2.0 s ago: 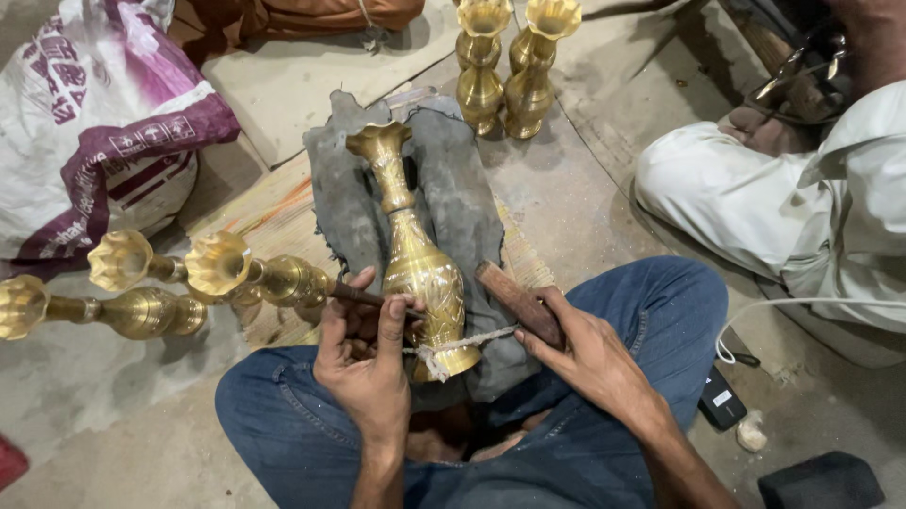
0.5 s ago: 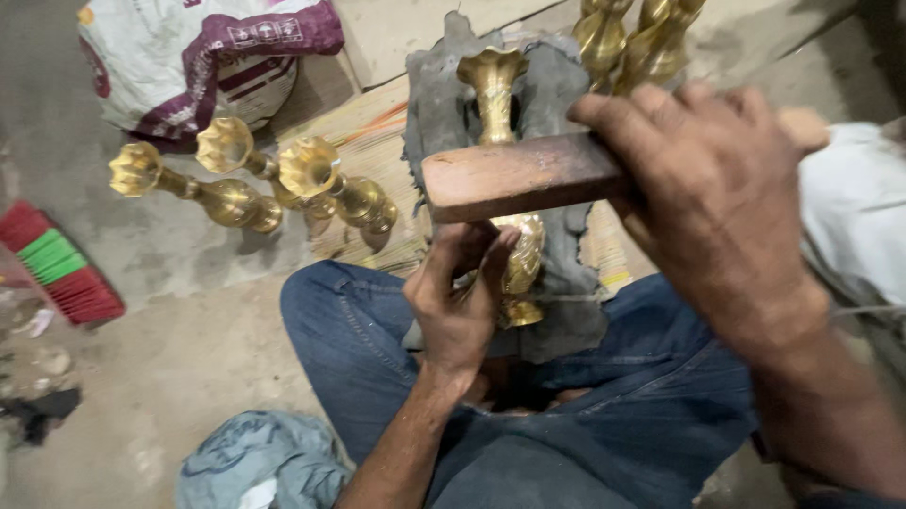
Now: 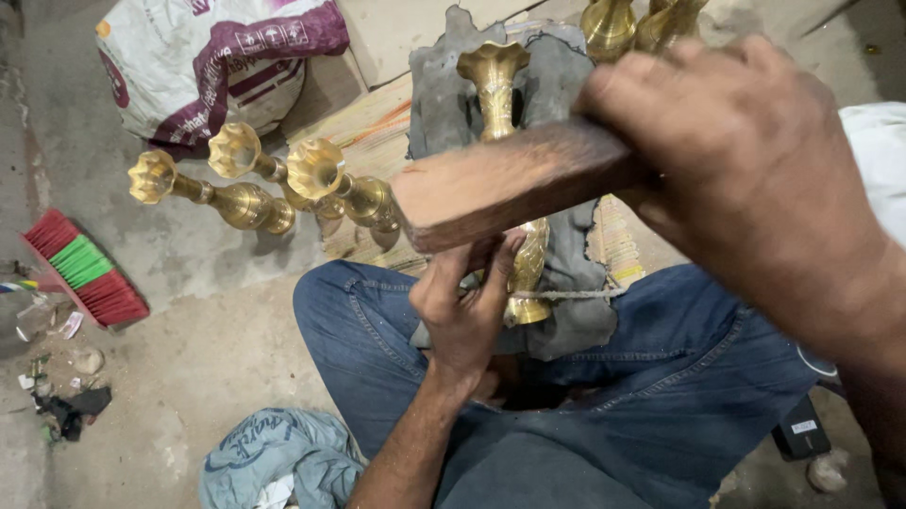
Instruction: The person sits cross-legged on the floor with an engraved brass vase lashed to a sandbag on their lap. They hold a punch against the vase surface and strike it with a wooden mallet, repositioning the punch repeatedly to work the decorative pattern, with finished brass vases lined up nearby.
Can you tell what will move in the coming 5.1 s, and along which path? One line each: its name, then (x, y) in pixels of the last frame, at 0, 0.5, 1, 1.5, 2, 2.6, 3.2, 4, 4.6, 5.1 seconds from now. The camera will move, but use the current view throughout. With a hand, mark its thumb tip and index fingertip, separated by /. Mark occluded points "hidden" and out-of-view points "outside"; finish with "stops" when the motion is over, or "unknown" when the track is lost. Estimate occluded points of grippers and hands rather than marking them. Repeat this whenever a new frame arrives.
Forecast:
wooden block mallet: (566, 167) (554, 183) (488, 159) (573, 90) (573, 107) (598, 46) (603, 76) (581, 55) (589, 62) (604, 73)
dark metal punch: hidden (459, 280) (402, 141) (428, 132) (494, 167) (495, 146) (502, 159) (492, 158) (499, 149) (508, 157)
engraved brass vase: (515, 226) (515, 226) (489, 171) (502, 129) stops
left hand: (512, 242)/(489, 227) (469, 276)/(445, 251) (415, 145)/(413, 124) (448, 139)/(429, 98) (504, 186)/(486, 151) (517, 167)/(496, 127) (515, 178)/(496, 154) (503, 183)/(491, 152) (515, 168)/(497, 134) (516, 174)/(500, 148)
right hand: (608, 151)/(605, 104) (551, 225)/(573, 190) (477, 217)/(519, 118) (548, 138)/(578, 120) (607, 132)/(599, 64) (606, 74)/(628, 13) (637, 68)/(645, 29) (628, 72)/(643, 23) (628, 57)/(637, 2) (642, 73)/(648, 21)

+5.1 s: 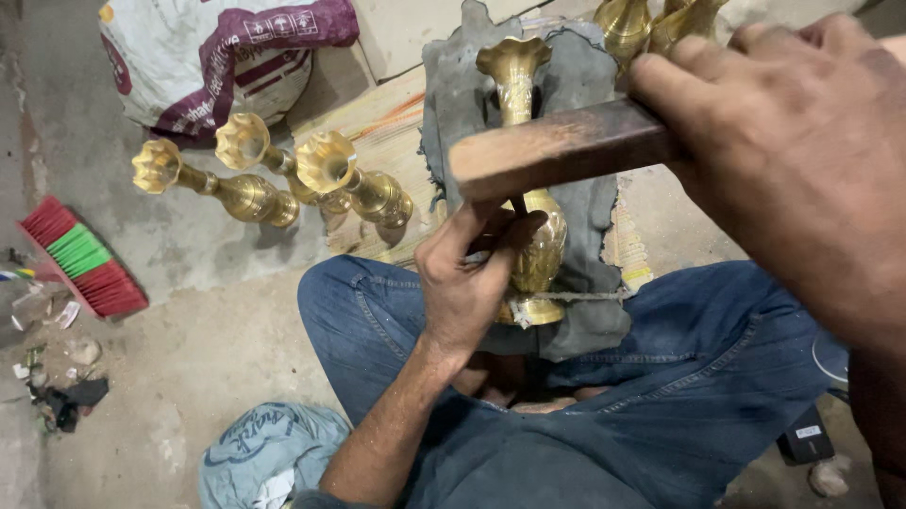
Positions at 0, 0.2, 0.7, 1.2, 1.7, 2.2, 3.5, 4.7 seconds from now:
wooden block mallet: (623, 136) (617, 136) (614, 119) (603, 129) (608, 134) (611, 96) (596, 117) (599, 81)
dark metal punch: (520, 208) (516, 207) (512, 202) (513, 203) (510, 203) (520, 185) (509, 188) (517, 171)
left hand: (528, 225)/(512, 199) (527, 224)/(515, 186) (521, 226)/(512, 186) (525, 224)/(511, 186) (523, 220)/(508, 191) (537, 211)/(523, 157) (516, 213)/(504, 172) (531, 194)/(517, 156)
right hand: (663, 139)/(672, 89) (648, 130)/(666, 96) (648, 132)/(668, 81) (641, 137)/(662, 88) (642, 128)/(646, 78) (650, 95)/(678, 61) (631, 112)/(647, 65) (635, 70)/(647, 13)

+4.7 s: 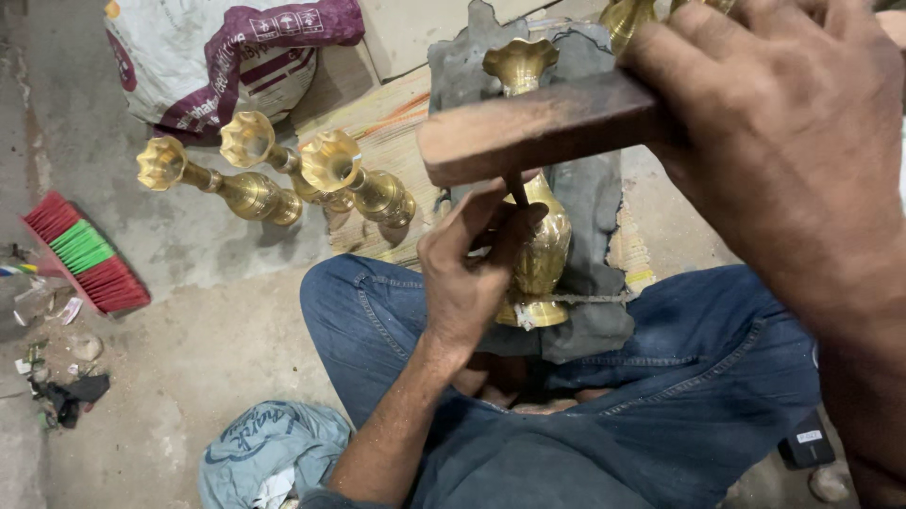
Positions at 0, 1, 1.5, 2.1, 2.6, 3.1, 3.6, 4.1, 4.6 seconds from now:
wooden block mallet: (602, 116) (608, 94) (607, 136) (592, 118) (604, 132) (602, 109) (612, 103) (601, 93) (608, 122)
dark metal punch: (520, 197) (521, 198) (521, 203) (516, 198) (513, 200) (504, 187) (529, 182) (522, 186) (519, 190)
left hand: (533, 219)/(520, 181) (534, 220)/(524, 175) (532, 225)/(521, 190) (532, 222)/(518, 188) (525, 220)/(510, 193) (529, 210)/(513, 183) (533, 208)/(525, 156) (529, 214)/(524, 166) (528, 212)/(520, 173)
right hand: (637, 106)/(649, 55) (631, 125)/(656, 77) (627, 130)/(658, 81) (626, 123)/(649, 78) (643, 128)/(650, 76) (629, 122)/(647, 75) (643, 100)/(678, 58) (635, 109)/(669, 73) (628, 122)/(658, 76)

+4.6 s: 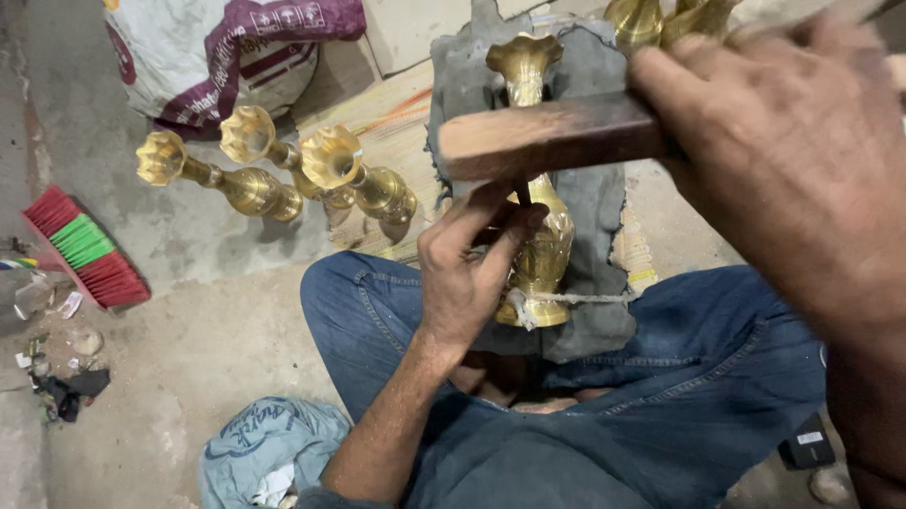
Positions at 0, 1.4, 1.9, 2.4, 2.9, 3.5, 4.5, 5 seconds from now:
wooden block mallet: (616, 130) (606, 109) (596, 98) (612, 117) (593, 94) (523, 172) (700, 88) (750, 69)
dark metal punch: (524, 197) (517, 190) (517, 188) (516, 192) (510, 184) (406, 183) (599, 160) (606, 163)
left hand: (532, 219)/(524, 180) (525, 212)/(512, 171) (527, 214)/(522, 175) (523, 213)/(520, 171) (523, 212)/(520, 168) (428, 190)/(413, 160) (607, 199)/(591, 161) (612, 200)/(598, 158)
right hand: (637, 131)/(669, 84) (636, 112)/(647, 63) (635, 131)/(656, 71) (638, 127)/(661, 68) (630, 122)/(657, 81) (511, 233)/(562, 157) (705, 132)/(740, 87) (715, 143)/(750, 104)

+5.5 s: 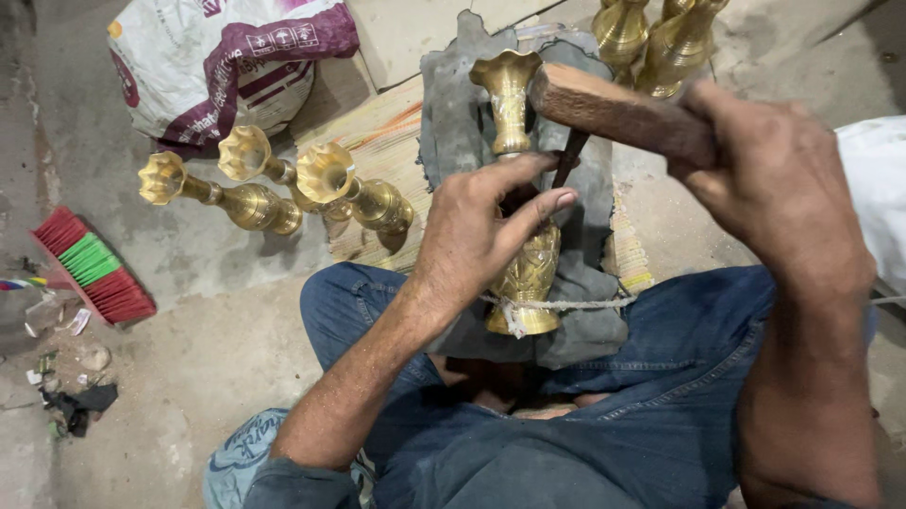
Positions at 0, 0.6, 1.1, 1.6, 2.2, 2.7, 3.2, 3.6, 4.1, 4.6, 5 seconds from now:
wooden block mallet: (644, 122) (627, 108) (565, 118) (603, 80) (585, 112) (587, 143) (601, 187) (618, 160) (623, 184) stops
dark metal punch: (565, 167) (464, 152) (471, 187) (485, 192) (490, 188) (486, 223) (506, 239) stops
left hand: (567, 203)/(556, 167) (485, 184)/(485, 143) (479, 212)/(482, 190) (490, 220)/(498, 180) (493, 217)/(502, 181) (490, 247)/(491, 217) (504, 260)/(505, 223) (511, 258)/(517, 217) stops
right hand: (672, 160)/(688, 125) (634, 152)/(665, 124) (601, 132)/(620, 95) (619, 128)/(640, 100) (618, 136)/(640, 100) (602, 167)/(623, 126) (624, 188)/(650, 163) (637, 194)/(657, 164) (668, 194)/(680, 164) (655, 190)/(671, 159) (644, 193)/(662, 168)

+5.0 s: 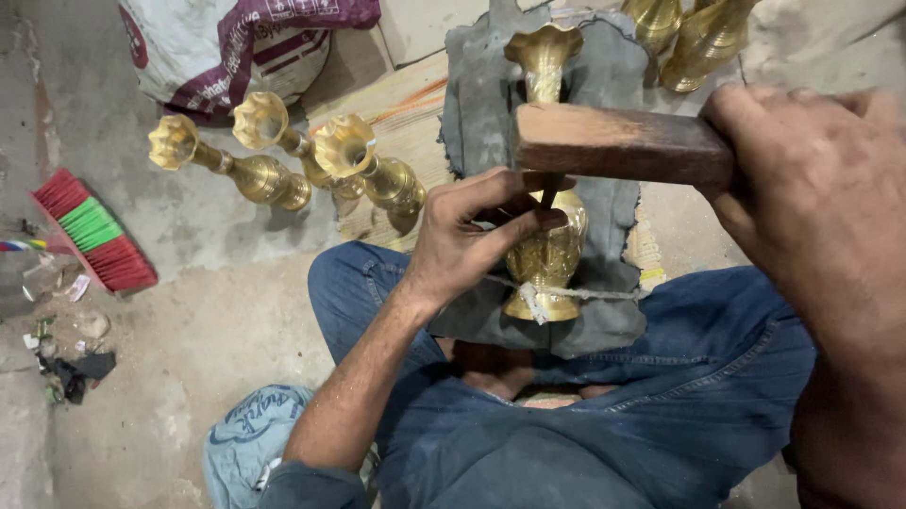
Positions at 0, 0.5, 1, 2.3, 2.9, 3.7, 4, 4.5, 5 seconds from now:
wooden block mallet: (672, 148) (715, 94) (677, 115) (669, 137) (654, 111) (760, 88) (674, 140) (683, 141) (701, 105)
dark metal punch: (548, 197) (567, 184) (570, 182) (551, 191) (543, 178) (572, 178) (572, 184) (566, 187) (567, 179)
left hand: (551, 220)/(562, 179) (562, 219)/(579, 175) (562, 215)/(579, 173) (551, 214)/(561, 177) (546, 217)/(554, 179) (565, 212)/(580, 163) stops
right hand: (698, 161)/(724, 133) (697, 125)/(742, 100) (701, 158)/(737, 121) (695, 151)/(718, 122) (685, 143)/(712, 108) (694, 130)/(738, 103) (711, 160)/(744, 120) (711, 162)/(746, 125) (697, 150)/(737, 121)

